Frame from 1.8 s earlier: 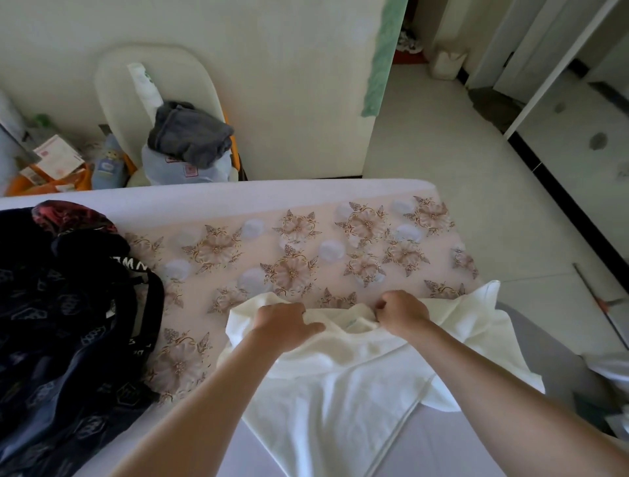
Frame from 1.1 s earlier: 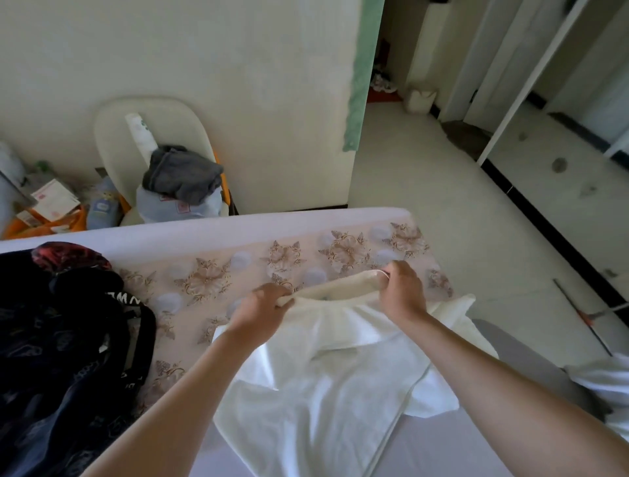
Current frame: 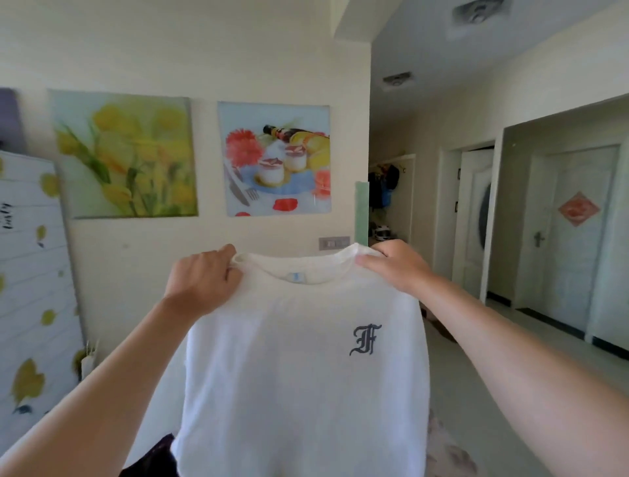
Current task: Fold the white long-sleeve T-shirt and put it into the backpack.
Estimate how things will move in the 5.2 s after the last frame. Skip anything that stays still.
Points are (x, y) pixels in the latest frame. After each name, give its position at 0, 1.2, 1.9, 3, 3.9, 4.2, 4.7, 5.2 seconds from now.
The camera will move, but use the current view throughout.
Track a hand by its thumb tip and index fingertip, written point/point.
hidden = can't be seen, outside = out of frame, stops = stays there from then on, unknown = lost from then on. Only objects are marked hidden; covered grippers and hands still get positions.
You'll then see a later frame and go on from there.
white T-shirt with black logo: (305, 379) outside outside outside outside outside outside outside
left hand: (231, 265)/(226, 264) (292, 415)/(285, 387) (327, 454)/(329, 452) (328, 392)/(332, 383) outside outside outside outside/(306, 476)
right hand: (358, 260)/(384, 270) (365, 422)/(357, 420) (362, 454)/(354, 456) (373, 386)/(377, 394) outside/(360, 470) outside outside (411, 474)/(417, 449)

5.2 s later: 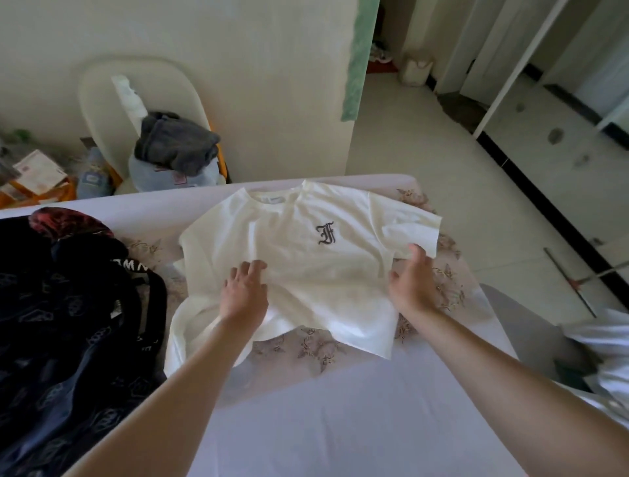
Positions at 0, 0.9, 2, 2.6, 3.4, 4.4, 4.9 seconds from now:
white T-shirt with black logo: (300, 273) (289, 282) (320, 337) (318, 337) (293, 321) (280, 312) (279, 300)
left hand: (260, 285)/(264, 272) (285, 347)/(277, 308) (333, 434)/(312, 394) (200, 429)/(192, 408) (197, 321)/(182, 304) (195, 281)/(213, 262) (210, 216)/(211, 202)
right hand: (393, 273)/(407, 248) (371, 350)/(368, 350) (437, 435)/(444, 435) (302, 421)/(280, 396) (204, 322)/(200, 292) (243, 265)/(247, 256) (264, 247)/(265, 246)

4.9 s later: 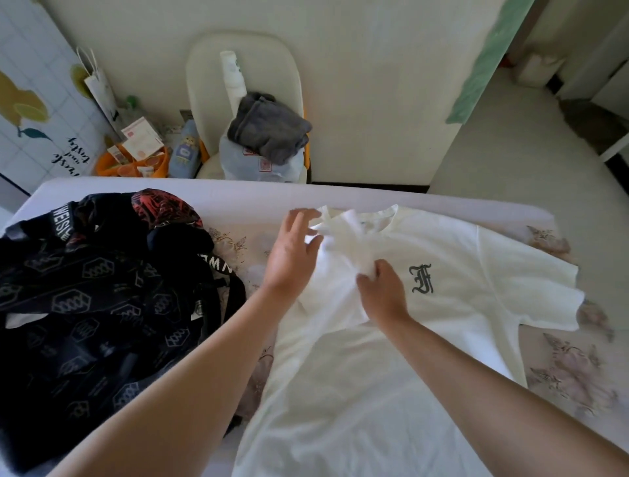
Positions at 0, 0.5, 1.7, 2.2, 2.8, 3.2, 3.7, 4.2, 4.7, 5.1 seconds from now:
white T-shirt with black logo: (378, 354) (382, 359) (388, 317) (402, 369) (404, 341) (402, 334) (381, 343) (378, 355) (393, 389) (393, 440)
left hand: (315, 236)/(320, 219) (299, 329)/(309, 322) (294, 301)/(288, 271) (428, 299)/(433, 277) (565, 334)/(557, 310) (547, 305)/(553, 301) (452, 303)/(437, 281) (455, 348)/(443, 317) outside/(457, 454) outside
right hand: (363, 278)/(365, 277) (365, 309)/(383, 271) (318, 304)/(319, 276) (475, 320)/(469, 299) (586, 295)/(572, 292) (559, 266)/(555, 261) (482, 248)/(470, 237) (462, 316)/(459, 283) outside/(528, 459) outside

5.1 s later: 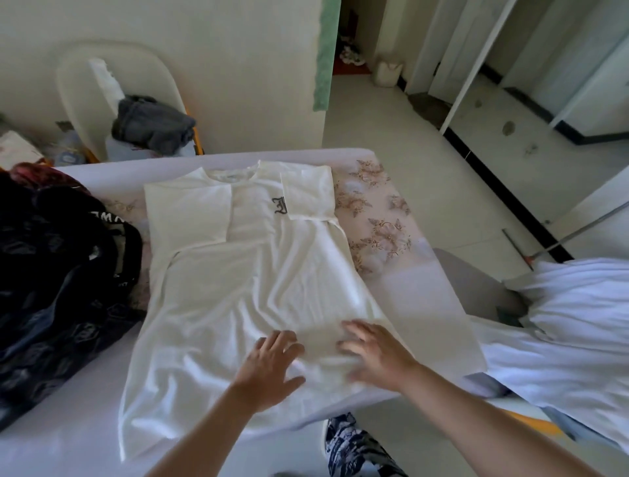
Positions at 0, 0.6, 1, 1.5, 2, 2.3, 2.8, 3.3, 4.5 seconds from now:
white T-shirt with black logo: (260, 285) (251, 278) (247, 252) (246, 203) (252, 215) (273, 246) (272, 256) (281, 261) (281, 244)
left hand: (305, 383)/(302, 354) (278, 370)/(287, 352) (231, 290)/(241, 284) (272, 213)/(277, 196) (247, 246)/(255, 239) (286, 290)/(286, 291) (177, 185)/(176, 173) (199, 233)/(196, 230) (180, 272)/(162, 268)
right hand: (345, 376)/(337, 345) (345, 326)/(339, 325) (329, 251)/(325, 249) (304, 215)/(295, 195) (322, 242)/(304, 232) (345, 260)/(351, 263) (283, 229)/(280, 203) (296, 212)/(287, 198) (279, 260)/(263, 237)

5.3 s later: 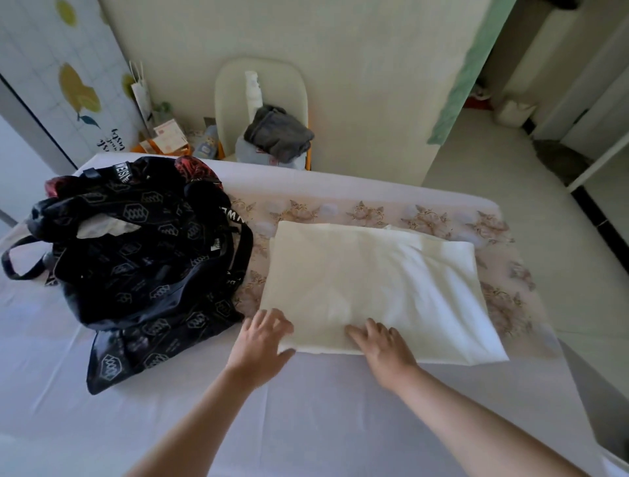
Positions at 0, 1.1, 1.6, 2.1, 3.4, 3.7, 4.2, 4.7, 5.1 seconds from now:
white T-shirt with black logo: (374, 290) (353, 319) (378, 314) (355, 315) (378, 324) (338, 320) (334, 320) (355, 315) (349, 318)
left hand: (289, 353)/(288, 333) (418, 285)/(426, 264) (425, 261)/(425, 238) (451, 347)/(452, 319) (418, 262)/(431, 271) (322, 293)/(346, 288) (372, 320)/(367, 280) (335, 289)/(334, 264) (279, 317)/(264, 281)
right hand: (394, 381)/(361, 342) (463, 291)/(471, 289) (485, 269)/(491, 261) (487, 351)/(501, 369) (455, 335)/(454, 329) (401, 333)/(402, 341) (388, 358)/(387, 314) (375, 287)/(366, 282) (300, 269)/(269, 265)

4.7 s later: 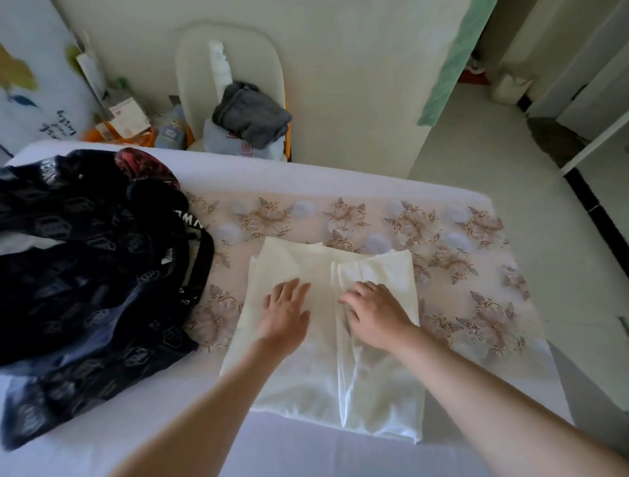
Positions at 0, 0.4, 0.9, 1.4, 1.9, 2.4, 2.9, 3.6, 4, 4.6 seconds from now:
white T-shirt with black logo: (329, 339) (322, 345) (330, 343) (372, 336) (373, 337) (375, 332) (380, 334) (373, 306) (375, 315) (372, 334)
left hand: (307, 309)/(307, 279) (242, 344)/(224, 302) (251, 348)/(258, 333) (387, 386)/(389, 388) (360, 413)/(360, 356) (342, 398)/(347, 391) (341, 333)/(344, 326) (362, 368)/(368, 316) (351, 352)/(357, 323) (368, 325)/(370, 297)
right hand: (352, 308)/(342, 301) (266, 286)/(230, 281) (327, 277)/(314, 284) (451, 340)/(420, 304) (401, 368)/(389, 333) (386, 446)/(373, 376) (418, 375)/(415, 364) (371, 364)/(384, 315) (387, 360)/(384, 331) (374, 327)/(381, 295)

